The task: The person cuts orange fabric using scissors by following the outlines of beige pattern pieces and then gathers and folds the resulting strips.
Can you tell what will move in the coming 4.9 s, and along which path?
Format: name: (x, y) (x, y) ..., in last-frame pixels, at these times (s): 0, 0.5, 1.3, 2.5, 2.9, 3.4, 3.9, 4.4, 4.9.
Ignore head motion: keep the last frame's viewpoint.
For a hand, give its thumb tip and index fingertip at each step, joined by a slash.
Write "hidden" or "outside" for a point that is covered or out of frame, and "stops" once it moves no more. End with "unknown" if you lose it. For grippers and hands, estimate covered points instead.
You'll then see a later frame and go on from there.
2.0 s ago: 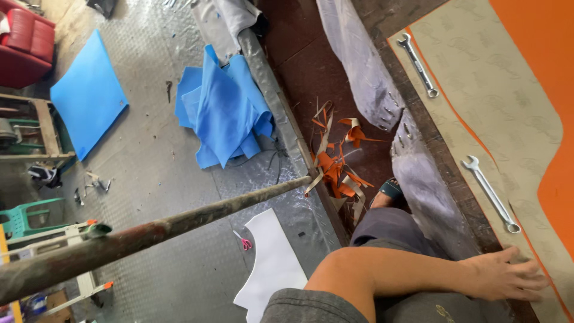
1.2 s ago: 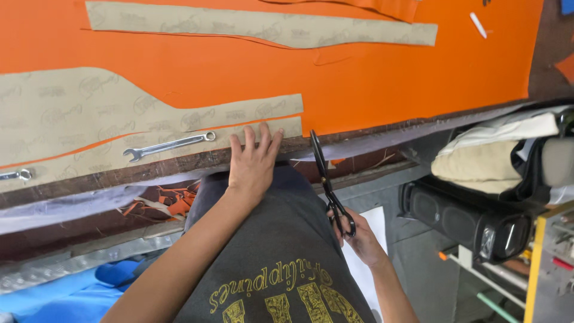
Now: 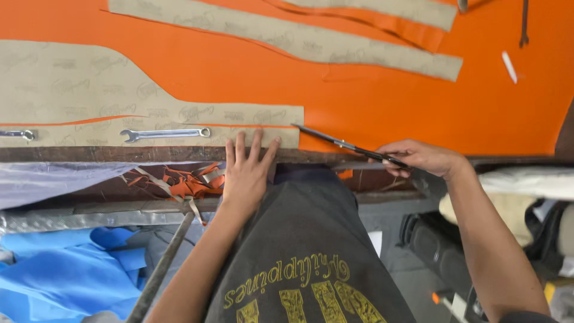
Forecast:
black tailor scissors: (352, 148) (349, 136) (321, 138) (293, 139) (284, 138) (268, 140) (252, 142) (232, 139) (230, 131)
long beige pattern strip: (103, 135) (112, 133) (125, 138) (176, 144) (180, 140) (177, 144) (172, 144) (155, 140) (146, 133)
left hand: (260, 168)/(277, 136) (263, 169)/(276, 138) (260, 154)/(234, 147) (267, 154)/(226, 149) (270, 156)/(229, 149) (273, 157)/(233, 150) (273, 158)/(233, 149) (270, 157)/(231, 148) (240, 166)/(228, 144)
right hand: (388, 159)/(374, 160) (390, 139)/(372, 140) (364, 147)/(348, 146) (326, 145)/(318, 145) (319, 145)/(310, 147) (300, 152)/(294, 151) (281, 154)/(278, 154) (263, 150)/(261, 153) (258, 138)/(256, 142)

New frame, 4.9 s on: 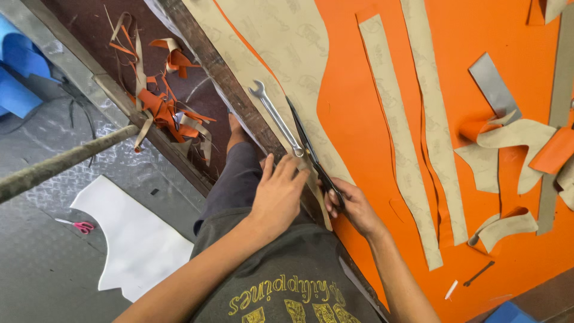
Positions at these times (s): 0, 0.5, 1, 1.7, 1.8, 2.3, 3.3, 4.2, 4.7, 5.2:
black tailor scissors: (312, 157) (315, 148) (319, 145) (320, 135) (323, 138) (319, 124) (300, 107) (263, 62) (262, 60) (250, 54)
long beige pattern strip: (247, 72) (249, 70) (256, 73) (256, 75) (258, 78) (257, 77) (254, 78) (237, 51) (229, 42) (231, 52)
left hand: (293, 190)/(306, 168) (269, 117)/(236, 60) (271, 118)/(239, 64) (272, 118)/(241, 66) (273, 118)/(243, 67) (274, 120)/(244, 69) (276, 124)/(249, 76) (265, 99)/(239, 62) (197, 18)/outside (197, 24)/outside
right hand: (330, 191)/(318, 184) (333, 181)/(320, 174) (336, 176)/(323, 170) (341, 163)/(327, 160) (343, 159)/(328, 158) (341, 149)/(329, 146) (323, 133)/(311, 132) (287, 95)/(277, 96) (287, 92)/(278, 91) (268, 80)/(263, 83)

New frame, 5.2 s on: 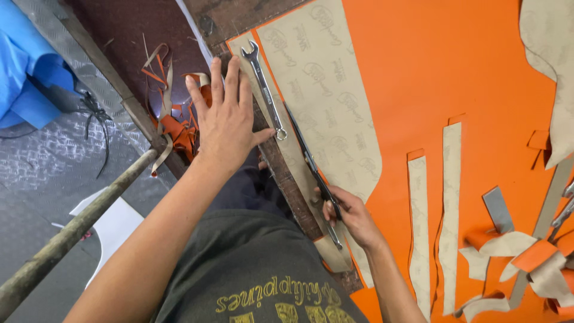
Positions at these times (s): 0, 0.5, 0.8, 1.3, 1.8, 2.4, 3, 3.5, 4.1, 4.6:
black tailor scissors: (310, 161) (306, 148) (300, 143) (300, 137) (293, 121) (369, 141) (398, 199) (388, 179) (383, 201) (383, 201)
silver combination wrench: (265, 91) (265, 91) (265, 91) (265, 91) (265, 91) (265, 91) (296, 91) (366, 53) (363, 103) (363, 103)
silver combination wrench: (330, 229) (330, 229) (330, 229) (330, 229) (330, 229) (330, 229) (330, 229) (330, 229) (330, 229) (334, 246)
long beige pattern strip: (294, 161) (293, 161) (291, 166) (292, 164) (293, 166) (307, 152) (307, 152) (307, 152) (311, 173) (308, 187)
left hand: (270, 134)/(238, 71) (271, 134)/(241, 76) (269, 136)/(240, 77) (271, 138)/(244, 82) (271, 138)/(245, 82) (274, 119)/(258, 66) (278, 63)/(288, 66) (342, 48)/(355, 44) (305, 160)/(320, 160) (317, 218)/(325, 217)
right hand: (325, 199)/(315, 189) (320, 187)/(310, 177) (314, 177)/(303, 168) (309, 168)/(300, 160) (303, 154)/(294, 147) (363, 180)/(359, 167) (381, 223)/(397, 216) (376, 217)/(394, 213) (330, 251)/(351, 249) (325, 252)/(344, 244)

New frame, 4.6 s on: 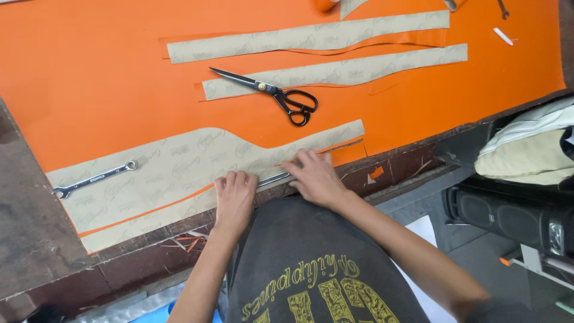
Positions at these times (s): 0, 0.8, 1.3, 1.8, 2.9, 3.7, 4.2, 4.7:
silver combination wrench: (273, 179) (328, 145) (332, 151) stops
long beige pattern strip: (206, 203) (246, 186) (248, 183) (251, 201) (233, 79) (203, 84) (213, 109) (209, 96)
long orange fabric strip: hidden hidden hidden hidden (230, 94) (199, 56) stops
left hand: (249, 190)/(252, 180) (249, 182)/(245, 163) (243, 195)/(236, 171) (233, 215)/(237, 196) (104, 61)/(108, 71) (63, 79)/(67, 76) (65, 107)/(69, 101) (53, 110)/(61, 106)
right hand: (294, 181)/(284, 162) (354, 134)/(351, 132) (322, 171)/(328, 155) (330, 182)/(334, 164) (330, 85)/(333, 90) (316, 74)/(309, 69) (325, 82)/(317, 75) (331, 70)/(321, 64)

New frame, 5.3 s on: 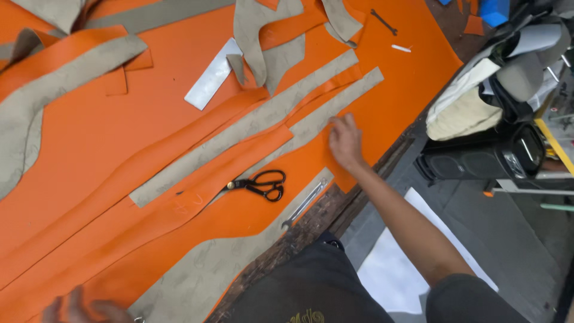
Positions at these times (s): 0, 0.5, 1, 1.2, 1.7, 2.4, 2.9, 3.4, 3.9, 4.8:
long beige pattern strip: (170, 211) (170, 211) (170, 211) (170, 211) (170, 211) (170, 211) (170, 211) (170, 211) (173, 214) (138, 151)
long orange fabric strip: (135, 170) (135, 170) (117, 178) (116, 176) (89, 193) (86, 191) (77, 196) (81, 185) (81, 185) (105, 146)
white marking chalk: (401, 48) (401, 40) (315, 41) (260, 41) (102, 175) (111, 169) (119, 162) (165, 117) (263, 139) (197, 73)
left hand: (99, 303)/(91, 289) (175, 268)/(152, 261) (163, 149)/(103, 182) (161, 155)/(97, 182) (157, 167)/(87, 182) (159, 163)/(90, 181) (164, 161)/(90, 180) (130, 179)/(69, 189) (119, 271)/(108, 261) (74, 199)/(43, 175)
right hand: (335, 131)/(331, 122) (382, 38)/(385, 25) unknown

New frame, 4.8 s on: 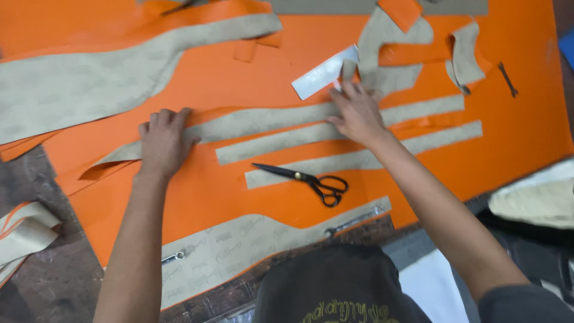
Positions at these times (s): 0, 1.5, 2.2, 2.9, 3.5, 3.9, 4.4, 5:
long beige pattern strip: (242, 123) (255, 102) (218, 76) (218, 76) (218, 76) (218, 76) hidden hidden
long orange fabric strip: (233, 110) (256, 114) (226, 87) (226, 87) (226, 87) (226, 87) hidden hidden
white marking chalk: (337, 86) hidden (308, 175) (264, 219) hidden hidden hidden hidden
folded beige and orange strips: (25, 235) (25, 235) outside outside outside outside outside outside
left hand: (193, 141)/(185, 113) (151, 148)/(150, 136) (32, 213)/(13, 222) (101, 322)/(91, 321) outside/(74, 322) (85, 316)/(73, 305) outside/(102, 314) outside
right hand: (333, 121)/(334, 94) (362, 45)/(358, 43) (303, 169)/(294, 163) (263, 227)/(258, 229) (146, 303)/(131, 283) (146, 298)/(131, 294) (158, 317)/(141, 315) (169, 318)/(149, 315)

